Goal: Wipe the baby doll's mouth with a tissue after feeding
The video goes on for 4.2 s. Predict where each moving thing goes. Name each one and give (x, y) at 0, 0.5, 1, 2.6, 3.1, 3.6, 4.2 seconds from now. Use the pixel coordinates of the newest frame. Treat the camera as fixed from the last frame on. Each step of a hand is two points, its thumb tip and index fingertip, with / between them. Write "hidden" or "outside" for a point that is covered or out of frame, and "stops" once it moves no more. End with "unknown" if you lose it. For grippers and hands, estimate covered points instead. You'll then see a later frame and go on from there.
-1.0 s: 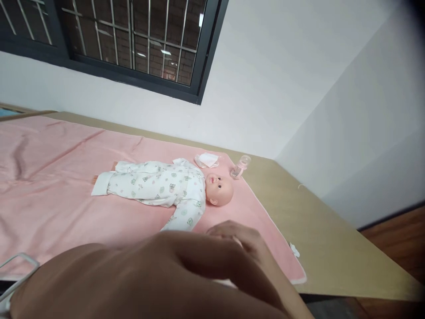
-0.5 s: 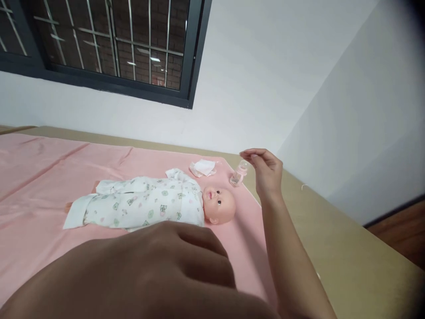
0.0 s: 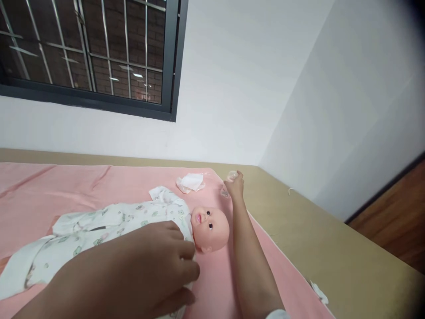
pink baby bottle: (227, 186) (226, 184) (200, 171) (121, 186) (121, 188) stops
clear bottle cap: (232, 176) (231, 175) (209, 156) (219, 193) (218, 193) (221, 192) hidden
left hand: (189, 292)/(178, 295) (170, 234)/(181, 228) (177, 185)/(179, 167) (124, 187)/(120, 180) unknown
right hand: (225, 182)/(237, 172) (226, 181)/(235, 171) (200, 166)/(211, 149) (215, 193)/(223, 187) (215, 191)/(223, 186) (223, 185)/(226, 184) (211, 185)/(206, 193)

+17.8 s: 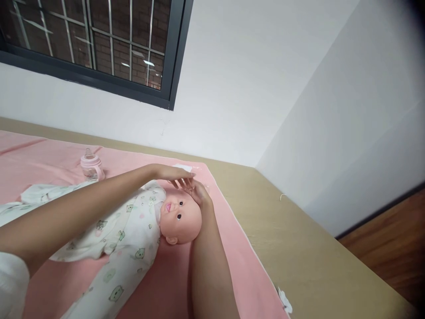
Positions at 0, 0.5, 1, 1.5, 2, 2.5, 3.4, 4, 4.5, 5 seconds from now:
white tissue: (183, 168) (190, 178) (166, 184) (140, 195) (143, 183) (149, 208) (155, 217) (159, 212) (162, 208) (163, 204)
left hand: (199, 177)/(193, 190) (167, 160)/(172, 167) (145, 164)/(153, 148) (130, 190)/(136, 190) (133, 167)/(135, 171) (155, 191)/(156, 192) (159, 202)/(163, 202) (157, 197)/(164, 197) (158, 193)/(166, 197) (154, 187)/(168, 193)
right hand: (187, 179)/(184, 178) (199, 169)/(198, 170) (162, 167)/(160, 165) (145, 178)/(137, 175) (156, 170)/(159, 163) (184, 178)/(184, 176) (185, 182)/(186, 182) stops

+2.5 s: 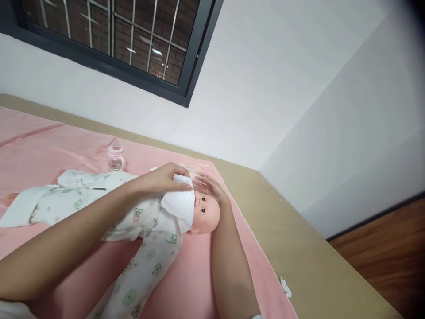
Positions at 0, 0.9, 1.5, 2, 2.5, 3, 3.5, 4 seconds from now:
left hand: (192, 189)/(188, 189) (187, 197)/(188, 197) (183, 192)/(189, 193) (184, 189)/(191, 193) (182, 184)/(194, 190) (185, 190)/(196, 201) (184, 188)/(194, 197) (179, 184)/(192, 192)

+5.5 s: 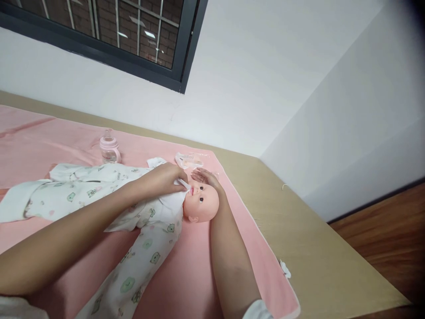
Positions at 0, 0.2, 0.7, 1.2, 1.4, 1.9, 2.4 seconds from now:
white tissue: (177, 196) (177, 194) (178, 191) (180, 194) (180, 196) (180, 193) (176, 175)
left hand: (184, 187)/(186, 188) (184, 184)/(186, 186) (185, 183)/(193, 186) (178, 184)/(196, 188) (180, 188)/(196, 193) (180, 182)/(196, 187) (181, 170)/(187, 163)
right hand: (198, 169)/(199, 169) (198, 169)/(199, 169) (198, 169)/(199, 169) (198, 169)/(200, 169) (198, 170)/(200, 169) (197, 170)/(200, 168) (210, 151)/(207, 148)

